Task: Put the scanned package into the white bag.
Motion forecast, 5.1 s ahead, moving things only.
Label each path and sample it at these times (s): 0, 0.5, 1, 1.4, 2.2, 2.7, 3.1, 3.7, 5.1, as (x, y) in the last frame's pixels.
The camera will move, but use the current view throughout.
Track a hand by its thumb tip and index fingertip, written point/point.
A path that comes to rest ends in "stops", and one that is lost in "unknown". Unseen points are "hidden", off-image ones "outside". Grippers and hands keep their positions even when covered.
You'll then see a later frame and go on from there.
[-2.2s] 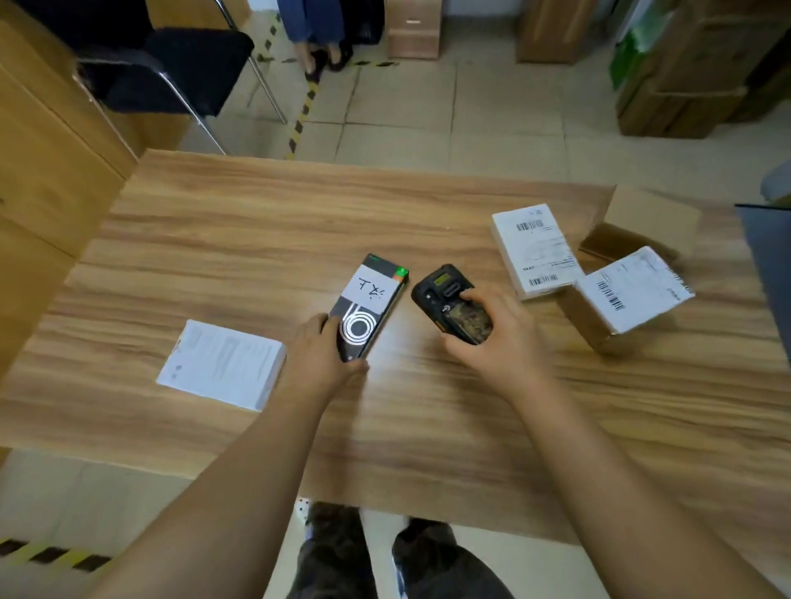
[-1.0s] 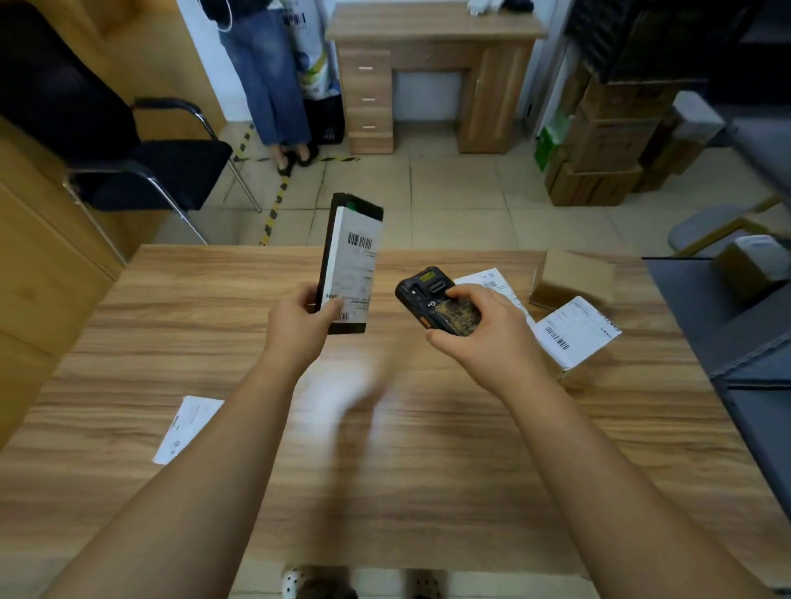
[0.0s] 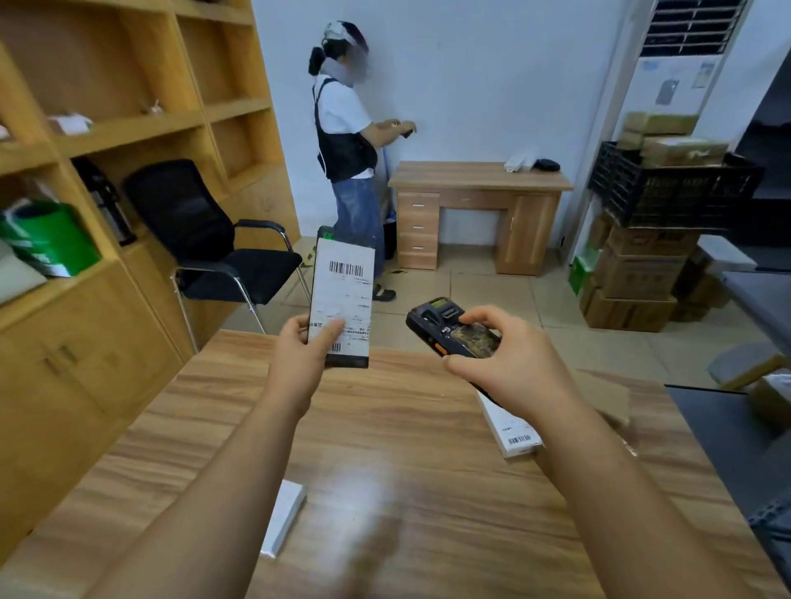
black handheld barcode scanner: (454, 331) (445, 314) (712, 578) hidden hidden hidden hidden hidden hidden
slim black box with white label: (342, 299) (344, 286) (553, 416) hidden hidden hidden hidden hidden outside
left hand: (339, 322)/(330, 317) (340, 314)/(343, 302) (530, 447)/(539, 429) unknown
right hand: (445, 361)/(455, 321) (428, 344)/(455, 304) (645, 582)/(743, 572) unknown

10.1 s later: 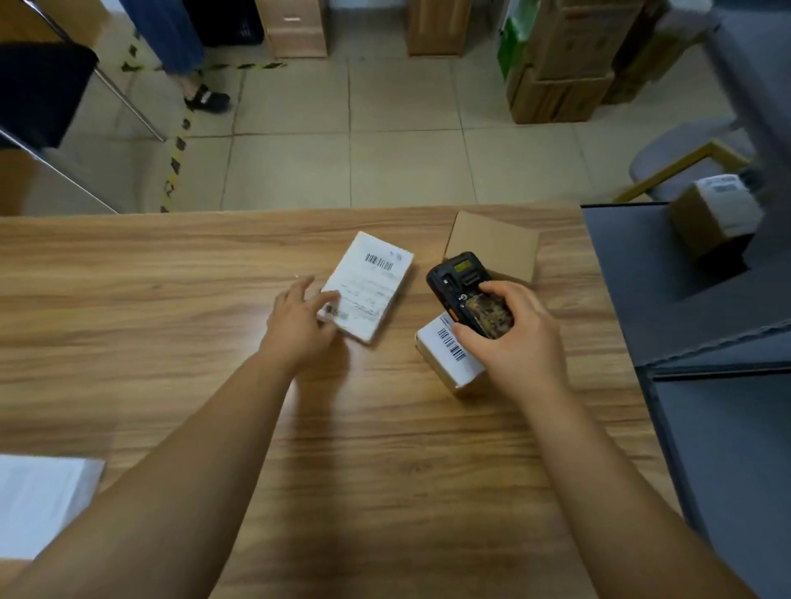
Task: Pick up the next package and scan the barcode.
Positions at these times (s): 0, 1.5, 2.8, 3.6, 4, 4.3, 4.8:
black handheld barcode scanner: (470, 296) (460, 150) (269, 394) hidden hidden hidden hidden
flat white box with barcode label: (366, 285) outside outside hidden hidden hidden hidden
left hand: (333, 323)/(332, 291) (206, 102)/(134, 44) outside/(2, 242) unknown
right hand: (457, 327)/(477, 286) (432, 266)/(484, 117) (209, 461)/(315, 359) unknown

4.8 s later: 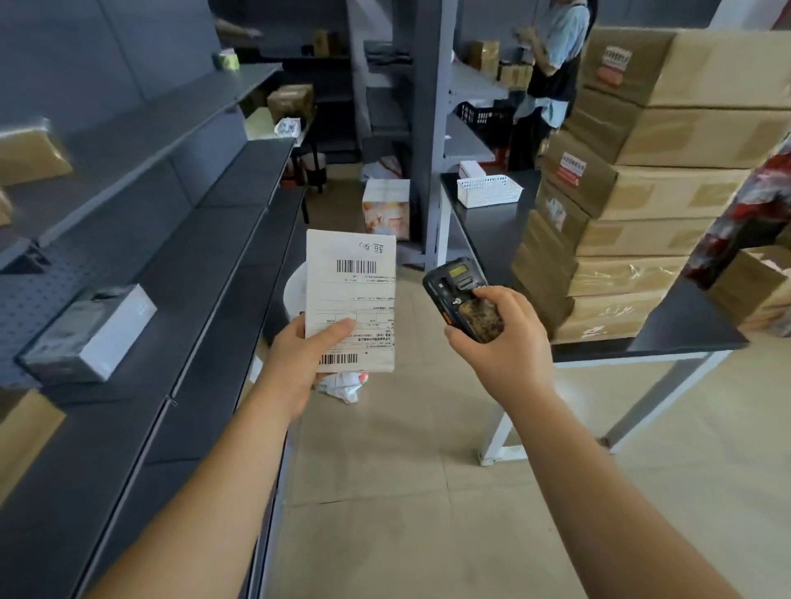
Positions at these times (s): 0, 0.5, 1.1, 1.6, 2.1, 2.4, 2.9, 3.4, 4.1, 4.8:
black handheld barcode scanner: (463, 300) (356, 226) (355, 219) (348, 251) (342, 270) (342, 271) (345, 275) (336, 250) (290, 183) outside
flat white box with barcode label: (351, 301) (280, 233) (307, 227) (312, 271) (311, 299) (308, 301) (308, 301) (311, 299) (311, 299) hidden
left hand: (350, 325)/(348, 312) (283, 245)/(277, 241) (308, 234)/(304, 233) (314, 271)/(304, 277) (309, 298)/(299, 302) (311, 305)/(300, 293) (323, 306)/(307, 298) (311, 268)/(307, 265) (264, 202)/(252, 195) outside
right hand: (449, 327)/(474, 290) (350, 243)/(360, 221) (350, 229)/(359, 216) (345, 258)/(350, 249) (338, 276)/(346, 269) (338, 278)/(346, 270) (341, 281)/(349, 273) (332, 258)/(339, 249) (294, 195)/(290, 178) outside

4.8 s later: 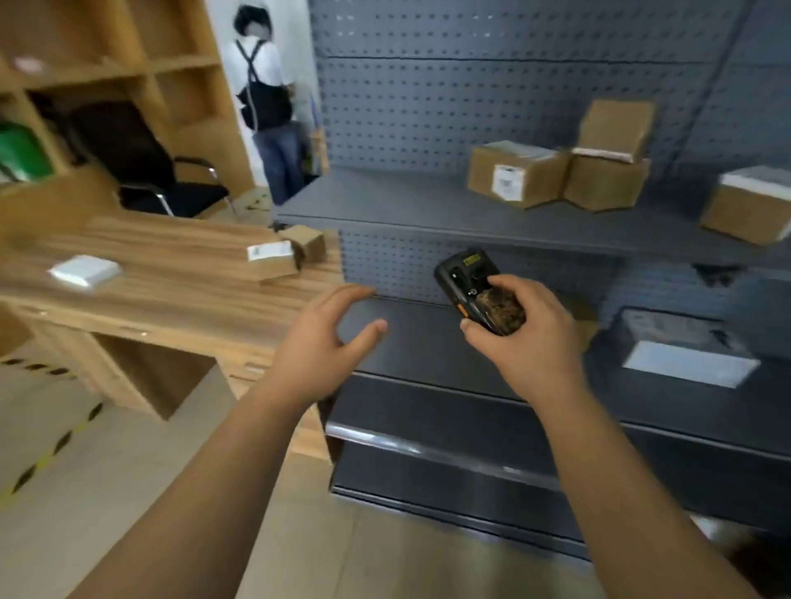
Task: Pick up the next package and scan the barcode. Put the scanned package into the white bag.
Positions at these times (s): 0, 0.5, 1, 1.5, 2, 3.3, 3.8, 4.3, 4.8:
black handheld barcode scanner: (480, 293) (76, 275) (43, 217) (203, 206) (271, 225) (239, 202) (220, 175) (214, 171) (207, 156)
small cardboard box with white label: (273, 259) (273, 259) (273, 259) (273, 259) (278, 253) (242, 198) (229, 166) (218, 157) (183, 150)
left hand: (384, 323)/(375, 292) outside outside (160, 208)/(167, 200) (253, 250)/(258, 233) (223, 194)/(225, 195) (213, 167)/(210, 165) (204, 159)/(198, 155) (163, 138)/(171, 149)
right hand: (465, 327)/(485, 283) (73, 303)/(82, 263) (39, 237)/(48, 209) (189, 215)/(213, 200) (260, 232)/(280, 222) (230, 209)/(246, 199) (211, 181)/(228, 174) (205, 175)/(223, 168) (198, 163)/(214, 153)

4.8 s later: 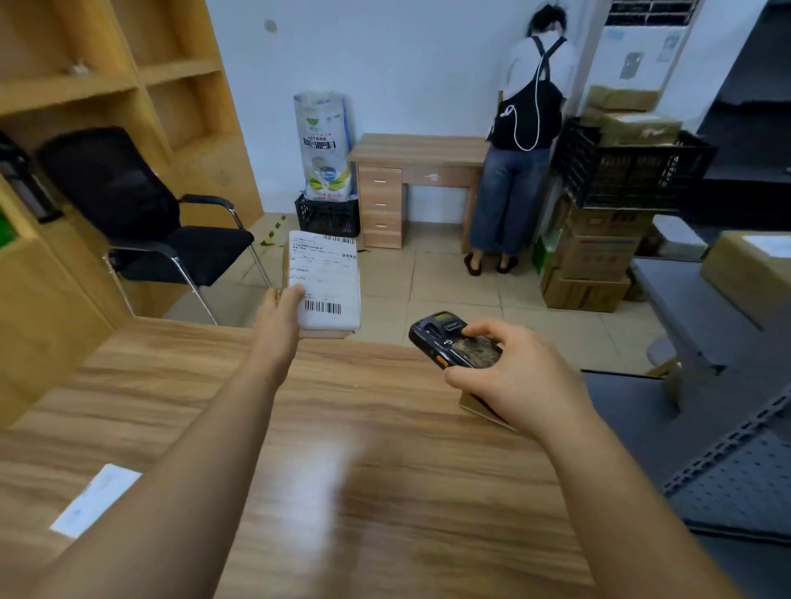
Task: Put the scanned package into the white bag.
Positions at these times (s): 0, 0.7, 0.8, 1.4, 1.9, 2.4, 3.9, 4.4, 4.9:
black handheld barcode scanner: (455, 343) (403, 331) (411, 343) hidden hidden hidden hidden hidden hidden
small cardboard box with white label: (323, 284) (301, 303) (318, 309) outside hidden hidden hidden hidden outside
left hand: (308, 282)/(307, 291) (287, 331)/(294, 301) (291, 339)/(309, 306) outside unknown
right hand: (447, 372)/(458, 328) (385, 362)/(413, 317) (389, 373)/(424, 328) unknown

